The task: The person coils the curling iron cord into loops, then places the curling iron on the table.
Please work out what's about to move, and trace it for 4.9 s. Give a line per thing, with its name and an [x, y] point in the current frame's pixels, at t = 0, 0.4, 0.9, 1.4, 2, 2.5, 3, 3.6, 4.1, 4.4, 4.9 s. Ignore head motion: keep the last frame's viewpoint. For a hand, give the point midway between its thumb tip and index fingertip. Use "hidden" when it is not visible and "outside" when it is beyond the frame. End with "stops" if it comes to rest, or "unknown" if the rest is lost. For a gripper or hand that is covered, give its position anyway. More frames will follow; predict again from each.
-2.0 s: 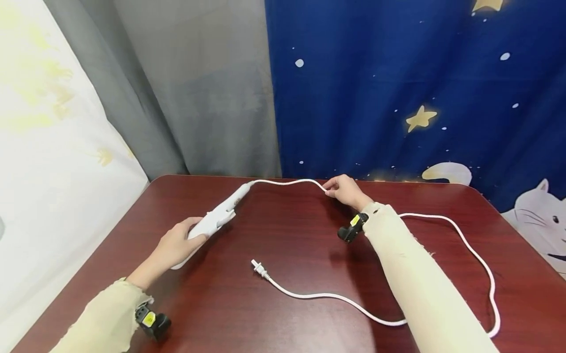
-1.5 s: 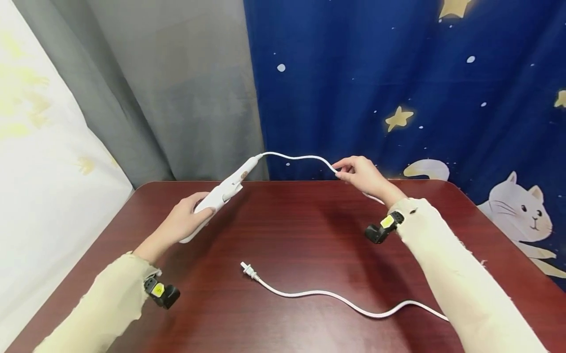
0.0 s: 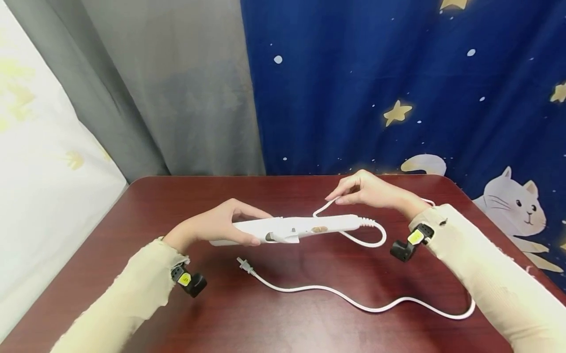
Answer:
white curling iron with cord: [287, 229] [280, 224] [269, 204] [269, 197] [281, 235] [278, 259] [276, 240] [267, 209] [268, 206] [275, 213] [277, 231]
left hand: [262, 233] [258, 230] [251, 214] [248, 209] [254, 243] [252, 262] [252, 247] [247, 218] [247, 217] [251, 224] [250, 240]
right hand: [327, 202] [326, 189] [327, 195] [332, 207] [321, 224] [316, 210] [317, 199] [328, 211] [331, 220] [326, 224] [322, 229]

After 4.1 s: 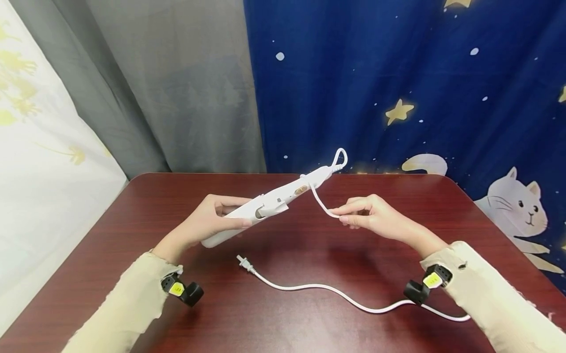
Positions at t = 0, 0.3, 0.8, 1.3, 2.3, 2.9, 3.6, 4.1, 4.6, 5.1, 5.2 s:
white curling iron with cord: [268, 203] [275, 210] [277, 229] [276, 257] [274, 258] [266, 214] [248, 188] [263, 195] [273, 229] [269, 263] [267, 270]
left hand: [247, 214] [251, 221] [250, 237] [246, 260] [249, 260] [246, 222] [228, 203] [238, 211] [242, 238] [236, 264] [236, 268]
right hand: [331, 218] [326, 222] [322, 227] [317, 238] [317, 227] [314, 203] [328, 205] [322, 213] [315, 216] [310, 219] [310, 220]

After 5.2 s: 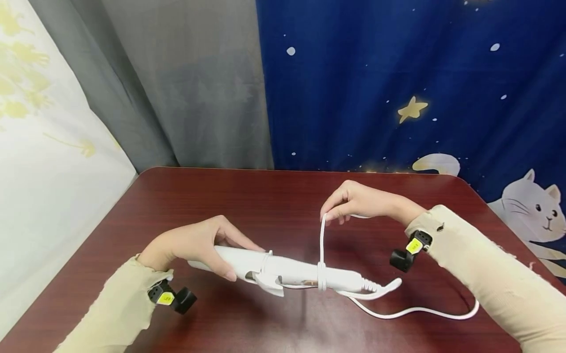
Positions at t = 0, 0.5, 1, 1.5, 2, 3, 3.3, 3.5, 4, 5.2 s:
white curling iron with cord: [274, 269] [279, 269] [274, 224] [267, 195] [264, 183] [281, 211] [282, 230] [281, 247] [277, 273] [270, 236]
left hand: [244, 266] [252, 267] [253, 230] [248, 207] [244, 197] [253, 224] [252, 238] [250, 252] [247, 271] [248, 240]
right hand: [319, 220] [316, 219] [322, 205] [325, 193] [340, 204] [326, 217] [326, 220] [320, 225] stops

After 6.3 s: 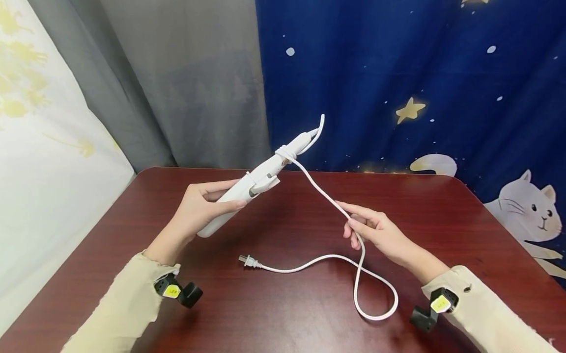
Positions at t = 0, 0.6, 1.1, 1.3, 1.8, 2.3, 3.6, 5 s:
white curling iron with cord: [256, 180] [274, 193] [282, 229] [283, 233] [284, 247] [274, 285] [268, 226] [252, 179]
left hand: [236, 192] [249, 207] [251, 236] [251, 242] [250, 251] [243, 280] [246, 232] [228, 197]
right hand: [338, 214] [325, 222] [322, 225] [314, 223] [304, 216] [311, 219] [326, 245] [327, 218]

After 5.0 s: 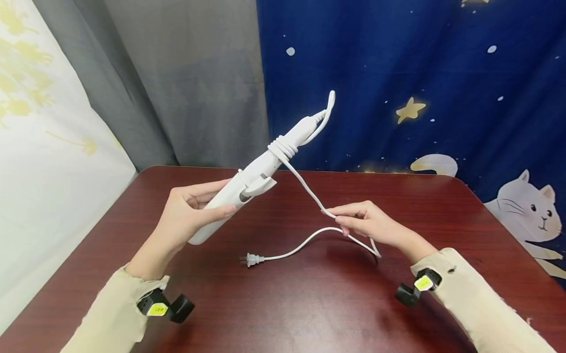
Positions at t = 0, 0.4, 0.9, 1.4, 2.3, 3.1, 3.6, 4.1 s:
white curling iron with cord: [252, 177] [263, 199] [266, 252] [267, 280] [260, 218] [265, 212] [256, 190] [259, 171]
left hand: [229, 195] [232, 215] [231, 253] [240, 278] [239, 226] [250, 217] [235, 199] [236, 185]
right hand: [327, 217] [313, 211] [305, 209] [302, 213] [313, 215] [308, 201] [317, 207] [332, 211]

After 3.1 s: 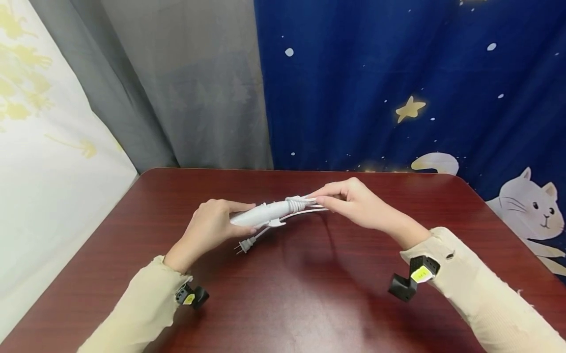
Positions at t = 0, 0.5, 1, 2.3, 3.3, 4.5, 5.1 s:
white curling iron with cord: [264, 213] [255, 191] [258, 173] [286, 221] [275, 279] [273, 232] [264, 211]
left hand: [250, 218] [235, 200] [235, 187] [256, 232] [247, 276] [253, 238] [243, 220]
right hand: [307, 202] [316, 208] [332, 211] unknown

